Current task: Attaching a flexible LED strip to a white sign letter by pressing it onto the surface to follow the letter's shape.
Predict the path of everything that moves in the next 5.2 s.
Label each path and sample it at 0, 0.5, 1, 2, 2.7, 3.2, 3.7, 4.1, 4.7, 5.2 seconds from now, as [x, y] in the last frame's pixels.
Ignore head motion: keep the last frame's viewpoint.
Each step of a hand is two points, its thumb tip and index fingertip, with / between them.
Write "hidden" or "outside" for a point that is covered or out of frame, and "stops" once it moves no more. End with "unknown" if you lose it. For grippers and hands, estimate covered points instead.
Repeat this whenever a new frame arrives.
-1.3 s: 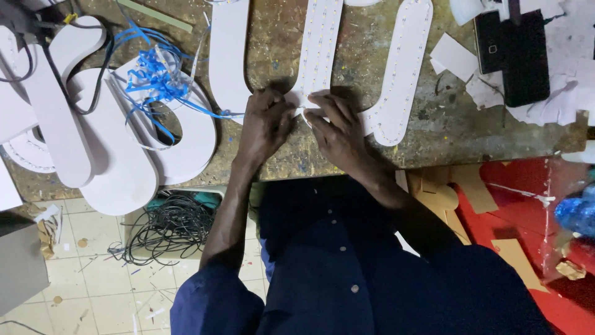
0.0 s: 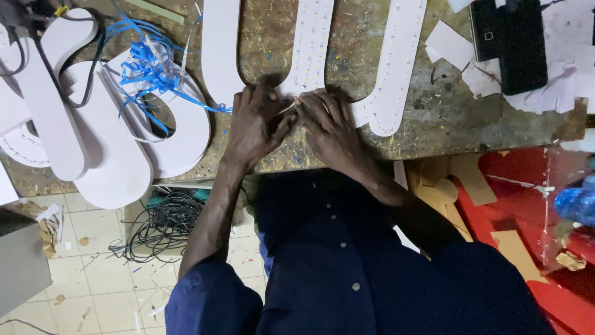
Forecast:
flexible LED strip with blue backing: [160, 76] [167, 81] [171, 86] [170, 87] [170, 85] [170, 87] [170, 90] [167, 89] stops
large white m-shaped sign letter: [310, 51] [324, 40] [324, 39] [327, 46] stops
left hand: [292, 120]/[290, 104] [294, 121]/[291, 114] [209, 122]/[216, 120] [304, 115]/[291, 108] [274, 119]/[259, 126] [277, 117]/[259, 127] [280, 119]/[261, 128] [276, 118]/[259, 124] [288, 129]/[280, 111] [230, 63]/[229, 54]
right hand: [304, 124]/[295, 105] [322, 112]/[325, 78] [323, 109]/[320, 89] [325, 109]/[312, 105] [330, 108]/[325, 86] [327, 123]/[324, 121] [329, 126]/[327, 125] [324, 125]/[316, 118] [349, 105]/[341, 105] [343, 107]/[339, 99]

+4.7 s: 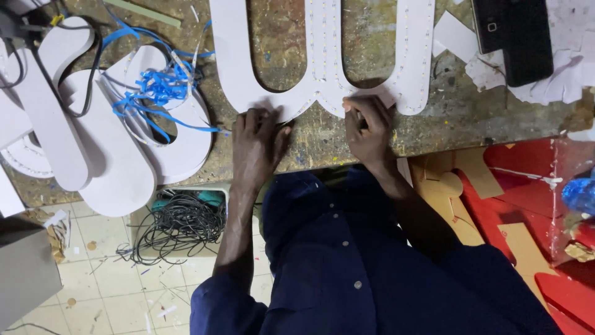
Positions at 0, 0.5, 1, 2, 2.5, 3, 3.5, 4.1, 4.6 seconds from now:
left hand: [290, 130]/[281, 112] [229, 65]/[228, 55] [221, 14]/outside [325, 113]/[312, 89] [323, 120]/[317, 99] [295, 124]/[290, 124] [295, 120]/[287, 112] [290, 113]/[297, 110] [296, 118]/[287, 115]
right hand: [350, 103]/[343, 103] [345, 106]/[340, 98] [343, 105]/[339, 96] [345, 103]/[339, 100] [346, 103]/[339, 101] [324, 102]/[319, 98] [321, 100]/[314, 103] [325, 101]/[315, 103] [319, 106]/[312, 93]

